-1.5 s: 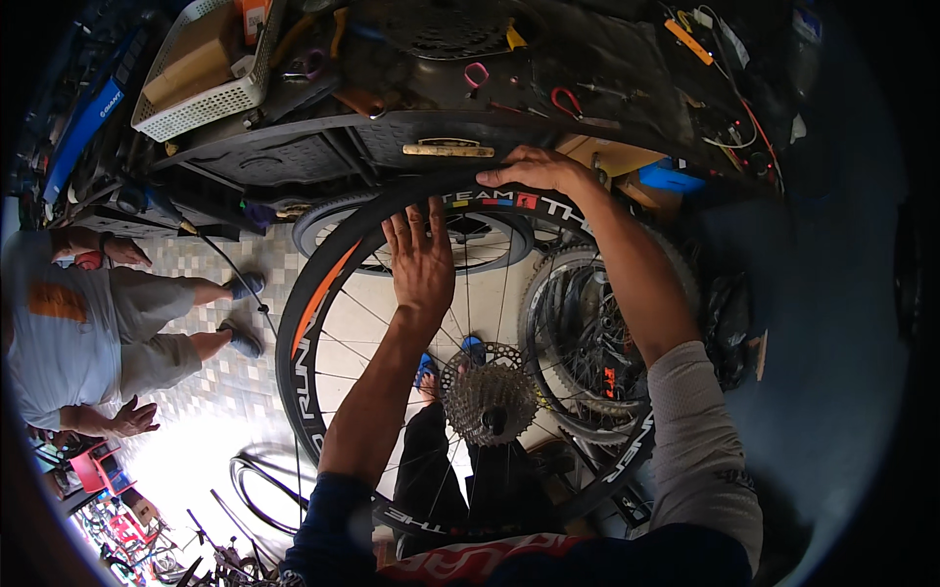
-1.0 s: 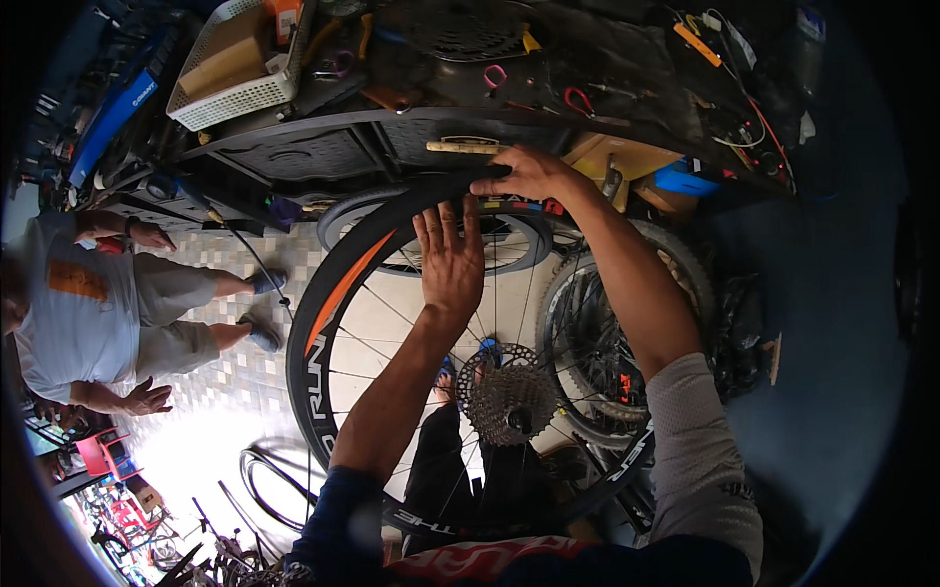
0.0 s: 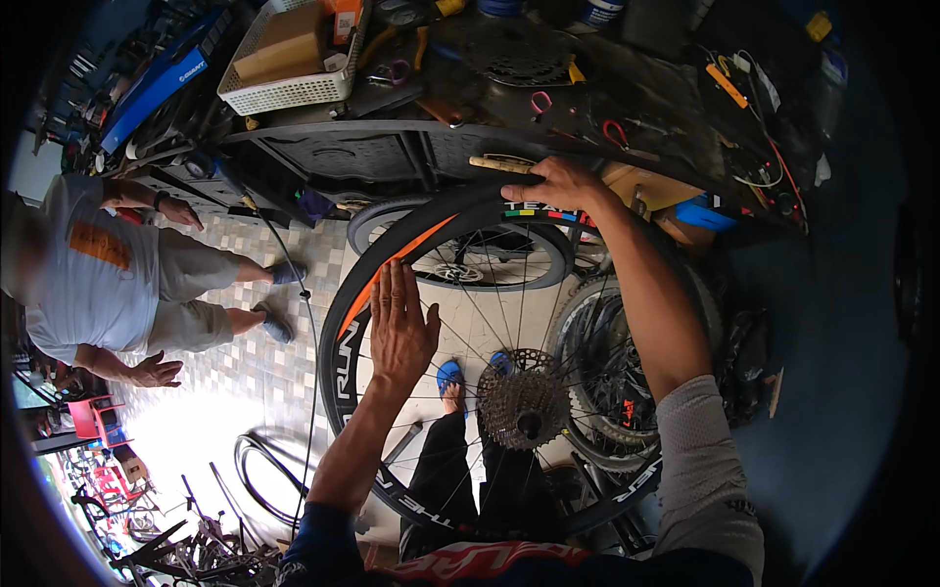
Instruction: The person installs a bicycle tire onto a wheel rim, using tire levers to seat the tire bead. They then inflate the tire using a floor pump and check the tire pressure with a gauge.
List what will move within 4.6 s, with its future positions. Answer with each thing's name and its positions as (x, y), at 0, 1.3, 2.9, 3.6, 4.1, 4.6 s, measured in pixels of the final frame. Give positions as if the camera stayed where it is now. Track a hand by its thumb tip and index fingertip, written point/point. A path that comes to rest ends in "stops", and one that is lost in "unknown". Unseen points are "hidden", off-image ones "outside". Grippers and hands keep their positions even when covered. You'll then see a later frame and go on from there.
black Road Runner bicycle wheel with tire: (502, 367) (500, 364) (511, 377) (528, 373) (525, 367) (438, 339)
left hand: (431, 306)/(406, 266) (413, 289)/(396, 238) (345, 304)/(360, 330) (345, 273)/(357, 301) (292, 308)/(298, 328) (359, 350)/(340, 336)
right hand: (502, 202)/(523, 190) (490, 195)/(511, 180) (529, 189)/(543, 195) (543, 177)/(568, 180) (653, 217)/(649, 174) (505, 351)/(530, 331)

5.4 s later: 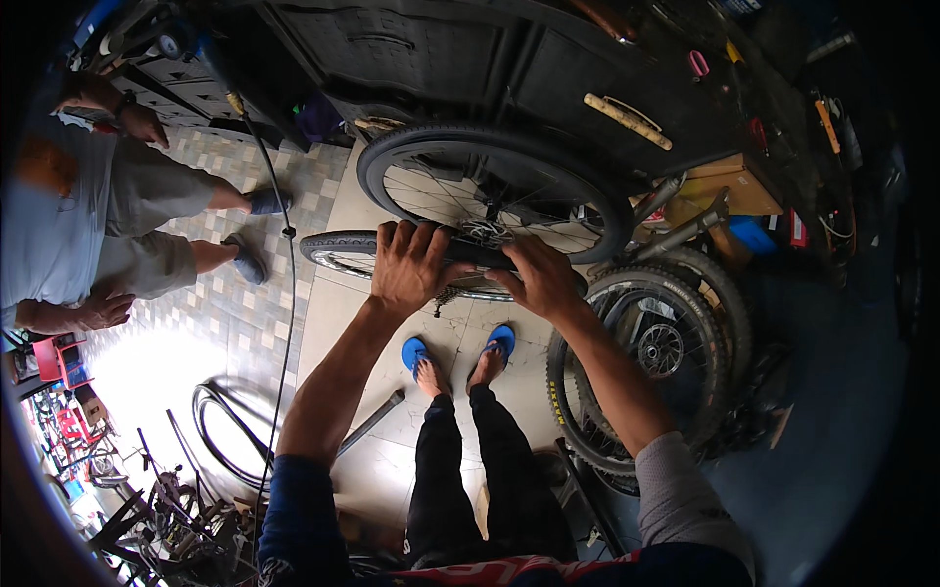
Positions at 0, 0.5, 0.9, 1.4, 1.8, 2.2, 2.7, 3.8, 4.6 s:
black Road Runner bicycle wheel with tire: (448, 267) (441, 252) (436, 263) (438, 258) (437, 263) (447, 260) (447, 252) (472, 273) (481, 281)
left hand: (468, 267)/(442, 233) (463, 234)/(437, 226) (444, 264)/(432, 227) (447, 239)/(419, 232) (445, 227)/(417, 233) (454, 262)/(444, 222) (452, 224)/(435, 208) (406, 266)/(400, 256) (420, 284)/(415, 276)
right hand: (487, 275)/(505, 252) (467, 236)/(490, 232) (486, 267)/(508, 251) (461, 257)/(487, 240) (457, 258)/(484, 248) (476, 266)/(495, 231) (465, 225)/(487, 215) (551, 266)/(559, 252) (569, 283)/(568, 269)

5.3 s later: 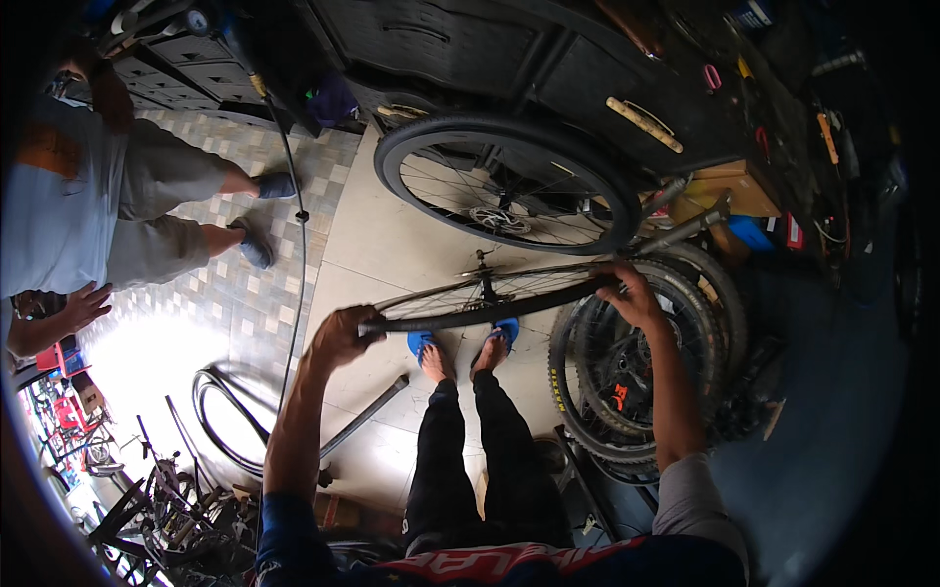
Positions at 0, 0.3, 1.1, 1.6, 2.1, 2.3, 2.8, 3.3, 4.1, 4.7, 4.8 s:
black Road Runner bicycle wheel with tire: (485, 301) (414, 347) (327, 314) (322, 324) (344, 340) (352, 345) (335, 375) (355, 400) (349, 405) (330, 393) (332, 392)
blue tire inflator with pressure gauge and hose: (217, 25) (217, 25) (217, 25) (219, 36) (203, 32) (140, 57) (167, 262) (436, 383) (405, 332) (436, 336) (438, 332)
left hand: (383, 338)/(380, 323) (357, 432)/(350, 426) (325, 397)/(305, 388) (327, 394)/(323, 398) (380, 413)/(377, 412) (393, 416)/(388, 417) (320, 413)/(321, 415) (308, 465)/(333, 457) (318, 451)/(331, 453) (284, 424)/(293, 427) (289, 431)/(297, 435)
right hand: (593, 292)/(593, 272) (518, 297)/(513, 274) (355, 172)/(369, 137) (248, 75)/(270, 57) (231, 40)/(245, 34) (177, 60)/(186, 45) (299, 247)/(264, 231) (493, 348)/(466, 338) (472, 314)/(451, 297) (497, 320)/(473, 298) (498, 318)/(474, 295)

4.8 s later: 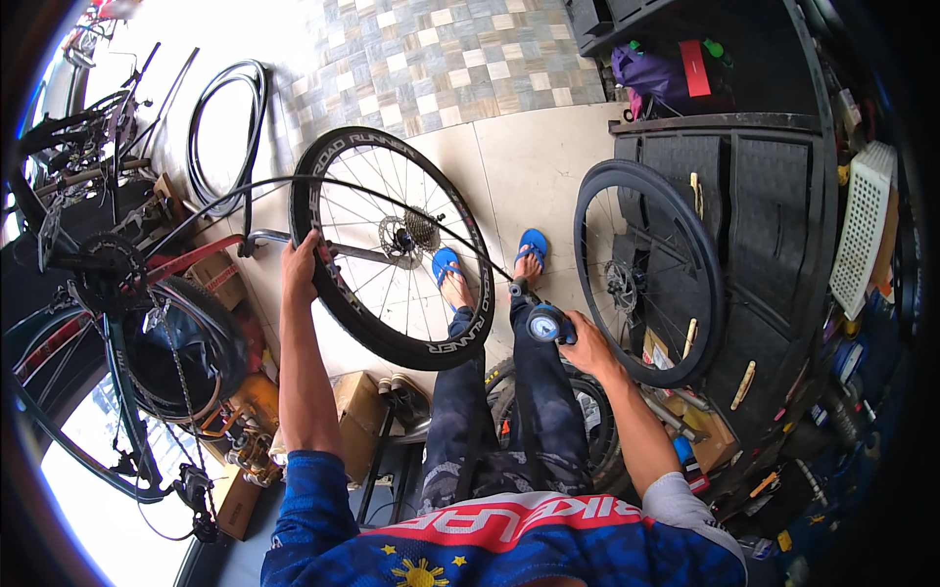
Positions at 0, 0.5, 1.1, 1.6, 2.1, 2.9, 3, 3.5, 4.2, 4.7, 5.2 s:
black Road Runner bicycle wheel with tire: (394, 244) (398, 257) (443, 280) (428, 289) (426, 290) (421, 291) (421, 291) (421, 290) (424, 293) stops
blue tire inflator with pressure gauge and hose: (549, 326) (562, 320) (556, 305) (504, 329) (480, 328) (403, 302) (402, 302) (409, 305) (426, 313) (459, 312) (456, 319)
left hand: (315, 229)/(317, 239) (320, 273)/(319, 275) (402, 305)/(391, 300) (348, 345)/(388, 331) (335, 340)/(388, 334) (346, 356)/(387, 345) (347, 355)/(388, 344) (353, 361)/(396, 350) (370, 369)/(363, 375) (372, 359)/(361, 364) (362, 359)/(372, 356)
right hand: (563, 344)/(566, 313) (571, 339)/(574, 315) (553, 339)/(547, 322) (502, 355)/(501, 333) (474, 363)/(464, 349) (387, 341)/(389, 323) (388, 341)/(389, 322) (394, 343)/(402, 325) (419, 346)/(426, 324) (453, 344)/(460, 325) (453, 352)/(456, 328)

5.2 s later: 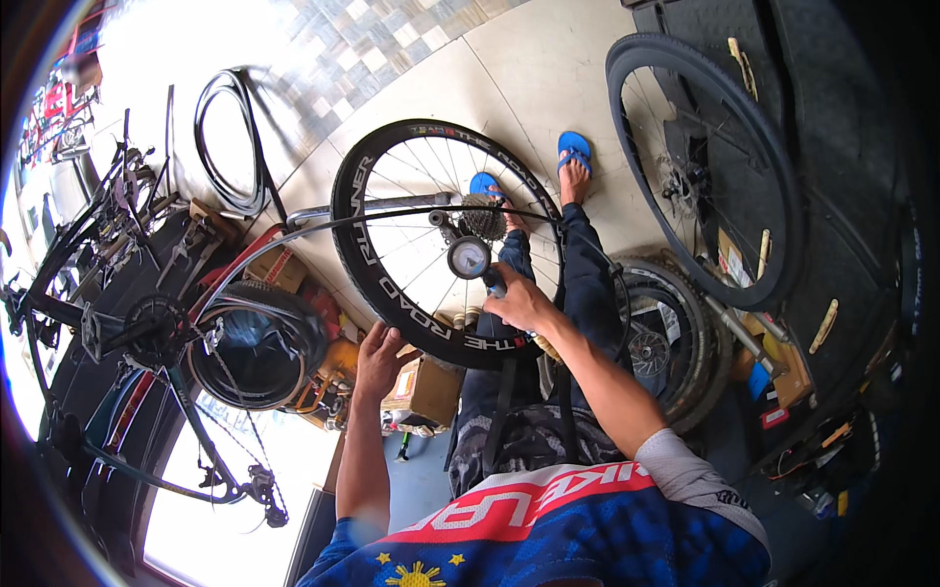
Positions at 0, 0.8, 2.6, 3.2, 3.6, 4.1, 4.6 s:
blue tire inflator with pressure gauge and hose: (477, 267) (504, 304) (464, 322) stops
left hand: (393, 328)/(404, 320) (406, 334)/(411, 338) (411, 323)/(413, 326) stops
right hand: (487, 301)/(489, 270) (528, 323)/(521, 290) (505, 326)/(496, 298) stops

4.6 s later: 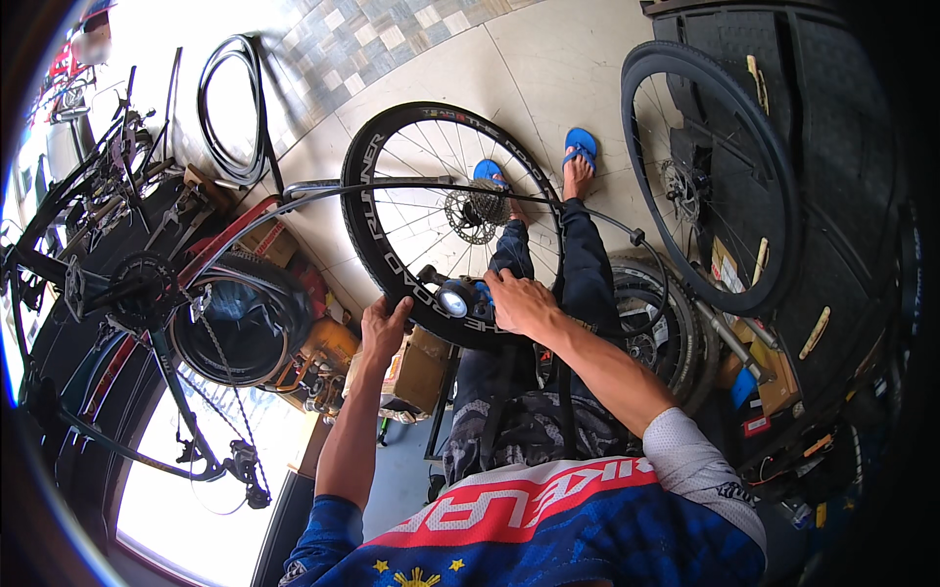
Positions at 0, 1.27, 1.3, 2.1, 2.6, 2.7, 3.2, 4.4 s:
black Road Runner bicycle wheel with tire: (457, 222) (473, 209) (469, 210) (411, 239) (429, 268) (445, 276) (448, 245) (510, 263)
blue tire inflator with pressure gauge and hose: (467, 298) hidden (898, 213) (873, 235) (874, 273) stops
left hand: (409, 297)/(409, 303) (405, 248)/(382, 251) (406, 248)/(383, 251) (403, 295)/(378, 279) (452, 317)/(435, 290) (458, 323)/(448, 294) (446, 255)/(431, 248) (471, 310)/(460, 288)
right hand: (502, 304)/(497, 282) (842, 164)/(862, 189) (838, 163)/(857, 186) (863, 200)/(860, 215) (507, 288)/(484, 250) (501, 297)/(467, 265) (501, 229)/(479, 219) (610, 262)/(602, 243)

